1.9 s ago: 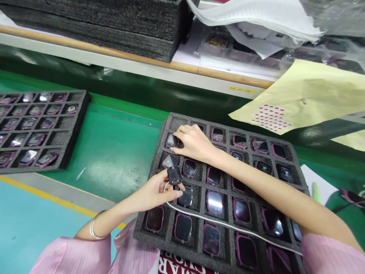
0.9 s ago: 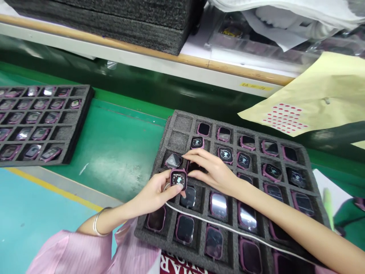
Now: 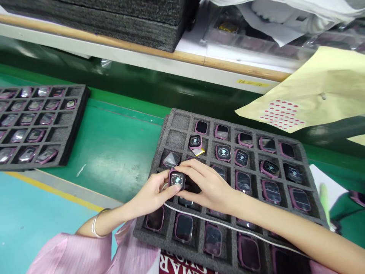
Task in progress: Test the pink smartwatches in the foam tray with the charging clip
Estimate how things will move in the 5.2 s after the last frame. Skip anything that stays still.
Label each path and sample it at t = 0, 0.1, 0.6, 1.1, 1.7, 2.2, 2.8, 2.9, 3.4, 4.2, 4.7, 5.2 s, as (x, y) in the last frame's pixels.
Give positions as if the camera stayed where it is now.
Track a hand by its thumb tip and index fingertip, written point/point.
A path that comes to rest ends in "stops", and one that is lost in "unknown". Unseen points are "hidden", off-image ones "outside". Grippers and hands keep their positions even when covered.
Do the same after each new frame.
black charging clip with white cable: hidden hidden (172, 176) (176, 198) (173, 201) hidden hidden hidden (178, 204) hidden hidden hidden
pink smartwatch: (177, 180) (177, 181) (181, 165) (173, 139) stops
pink smartwatch: (171, 159) (171, 159) (171, 159) (168, 162) (179, 167) (175, 202) (177, 203) (177, 203) (174, 164) (170, 164) stops
pink smartwatch: (191, 167) (191, 167) (191, 167) (191, 167) (191, 167) (191, 167) (191, 167) (191, 167) (192, 180) (193, 207) (189, 209) (189, 210)
left hand: (182, 184)/(183, 180) (182, 184)/(183, 180) (185, 194)/(183, 178) (186, 219)/(184, 207) (185, 229)/(182, 208) (183, 210)/(185, 194) (183, 210)/(182, 204) (183, 210)/(183, 203) (191, 236)/(184, 209) (205, 234)/(198, 209) (200, 215)/(195, 207) (198, 216)/(195, 208)
right hand: (178, 188)/(175, 170) (178, 188)/(175, 170) (179, 172)/(178, 154) (163, 166)/(175, 159) (174, 180)/(173, 168) (177, 212)/(170, 192) (176, 216)/(173, 192) (176, 217)/(172, 193) (172, 173)/(172, 155) (194, 215)/(194, 194) (187, 217)/(189, 200) (188, 218)/(189, 199)

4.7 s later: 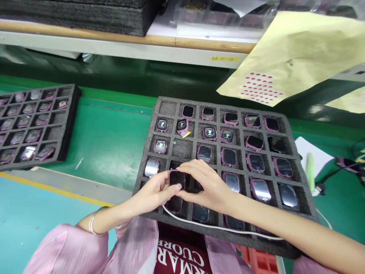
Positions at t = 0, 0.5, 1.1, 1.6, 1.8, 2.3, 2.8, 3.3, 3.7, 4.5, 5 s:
black charging clip with white cable: hidden hidden (178, 182) (201, 178) hidden hidden hidden hidden hidden (225, 183) hidden
pink smartwatch: (177, 180) (177, 181) (182, 149) stops
pink smartwatch: (204, 154) (204, 154) (210, 155) (215, 156) (203, 181) (201, 181) (200, 182) (203, 191) (199, 184) (204, 156) (204, 156)
pink smartwatch: (229, 157) (229, 157) (229, 157) (229, 157) (229, 157) (229, 157) (229, 157) (229, 157) (229, 157) (228, 158) (226, 181)
left hand: (185, 182)/(184, 180) (184, 184)/(184, 181) (188, 202)/(185, 188) (213, 202)/(207, 184) (216, 200)/(210, 181) (213, 186)/(209, 181) (209, 187)/(208, 180) (212, 201)/(206, 196) (210, 192)/(205, 182) (239, 206)/(228, 190) (240, 195)/(229, 184)
right hand: (176, 188)/(176, 173) (176, 189)/(176, 172) (188, 154)/(189, 142) (207, 164)/(210, 153) (205, 187)/(201, 170) (199, 189)/(199, 171) (202, 192)/(199, 171) (215, 202)/(204, 181) (202, 194)/(199, 174) (225, 165)/(230, 153) (223, 188)/(224, 176)

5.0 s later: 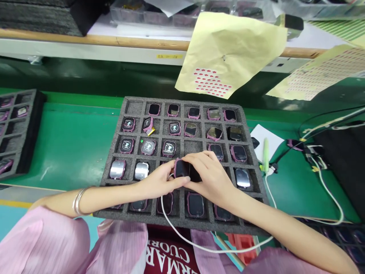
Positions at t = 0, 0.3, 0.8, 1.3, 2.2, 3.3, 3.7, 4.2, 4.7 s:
pink smartwatch: (182, 169) (181, 171) (181, 170) (182, 171) (193, 149) stops
pink smartwatch: (216, 151) (216, 151) (216, 151) (216, 151) (220, 152) (204, 175) (203, 175) (216, 153) (215, 153)
pink smartwatch: (239, 153) (239, 153) (239, 153) (239, 153) (239, 153) (239, 153) (239, 153) (239, 153) (243, 161)
left hand: (192, 179)/(188, 171) (190, 175)/(186, 172) (190, 174)/(186, 170) (189, 177)/(187, 170) (212, 190)/(208, 176) (224, 183)/(211, 181) (218, 183)/(209, 180) (213, 191)/(207, 179) (215, 196)/(208, 183)
right hand: (179, 176)/(181, 165) (176, 179)/(179, 164) (177, 179)/(179, 163) (181, 181)/(180, 164) (218, 162)/(218, 148) (204, 183)/(203, 166) (205, 184)/(203, 167) (230, 159)/(223, 147) (238, 171)/(237, 156)

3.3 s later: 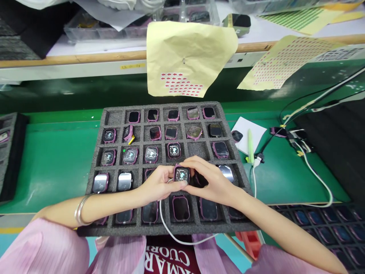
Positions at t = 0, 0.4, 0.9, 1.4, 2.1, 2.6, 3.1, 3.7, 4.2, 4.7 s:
black charging clip with white cable: hidden hidden (181, 174) (182, 175) hidden hidden (182, 178) (186, 184) hidden hidden
pink smartwatch: (182, 175) (182, 175) (196, 151) stops
pink smartwatch: (221, 149) (221, 149) (221, 149) (219, 156) (182, 177) (182, 178) (220, 148) (217, 152) stops
black smartwatch: (226, 173) (226, 173) (226, 173) (226, 173) (226, 173) (226, 173) (226, 173) (226, 175) (186, 197) (184, 197)
left hand: (197, 182)/(190, 180) (194, 182)/(189, 180) (192, 190)/(188, 179) (194, 196)/(189, 182) (192, 182)/(184, 181) (193, 183)/(186, 181) (194, 198)/(188, 185) (193, 212)/(192, 197) (194, 218)/(192, 200) (197, 206)/(191, 202)
right hand: (184, 183)/(179, 167) (184, 184)/(179, 168) (207, 155)/(201, 144) (214, 167)/(212, 152) (179, 185)/(178, 169) (179, 189)/(178, 169) (214, 157)/(215, 143) (227, 181)/(221, 167) (191, 208)/(186, 191) (185, 205)/(182, 189)

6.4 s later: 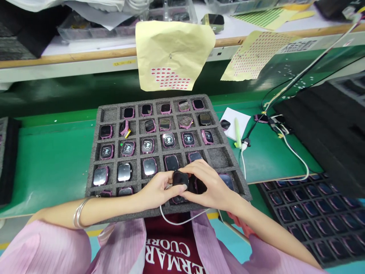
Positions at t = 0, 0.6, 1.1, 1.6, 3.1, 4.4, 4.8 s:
black smartwatch: (180, 180) (178, 186) (177, 190) (177, 191) (177, 178) (180, 186) (181, 185)
left hand: (188, 187)/(187, 185) (182, 196)/(178, 199) (183, 203)/(174, 205) (182, 203)/(180, 200) (186, 188)/(183, 183) (186, 198)/(186, 196) (187, 199)/(188, 194)
right hand: (181, 189)/(179, 174) (188, 192)/(179, 177) (187, 198)/(176, 178) (186, 196)/(175, 178) (180, 184)/(175, 169) (187, 191)/(179, 176) (189, 194)/(180, 176)

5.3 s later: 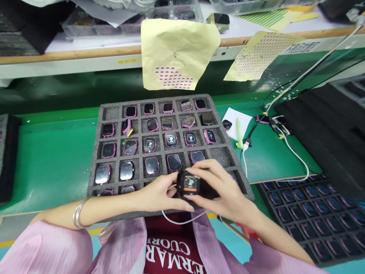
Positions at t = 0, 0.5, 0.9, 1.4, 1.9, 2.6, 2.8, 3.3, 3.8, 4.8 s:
black charging clip with white cable: (180, 183) (181, 174) (181, 172) hidden hidden (165, 175) (160, 174) (159, 172) hidden hidden
black smartwatch: (190, 183) (220, 157) stops
pink smartwatch: (197, 158) (197, 158) (202, 159) (178, 173) (179, 177) (196, 160) stops
pink smartwatch: (174, 162) (174, 162) (174, 162) (174, 162) (174, 162) (174, 162) (174, 162) (174, 160) (156, 173) (156, 175)
left hand: (192, 205)/(193, 183) (191, 189)/(187, 181) (190, 194)/(188, 181) (186, 177)/(182, 177) (189, 180)/(184, 179) (175, 191)/(172, 182) (167, 190)/(167, 181) (165, 196)/(167, 180) (164, 177)/(163, 177) (162, 178)/(162, 179)
right hand: (194, 187)/(191, 168) (214, 163)/(205, 151) (200, 170)/(195, 155) (180, 180)/(175, 166) (179, 185)/(178, 169) (199, 165)/(197, 152) (187, 167)/(182, 157) (173, 168)/(169, 154) (158, 181)/(154, 165) (158, 184)/(154, 167)

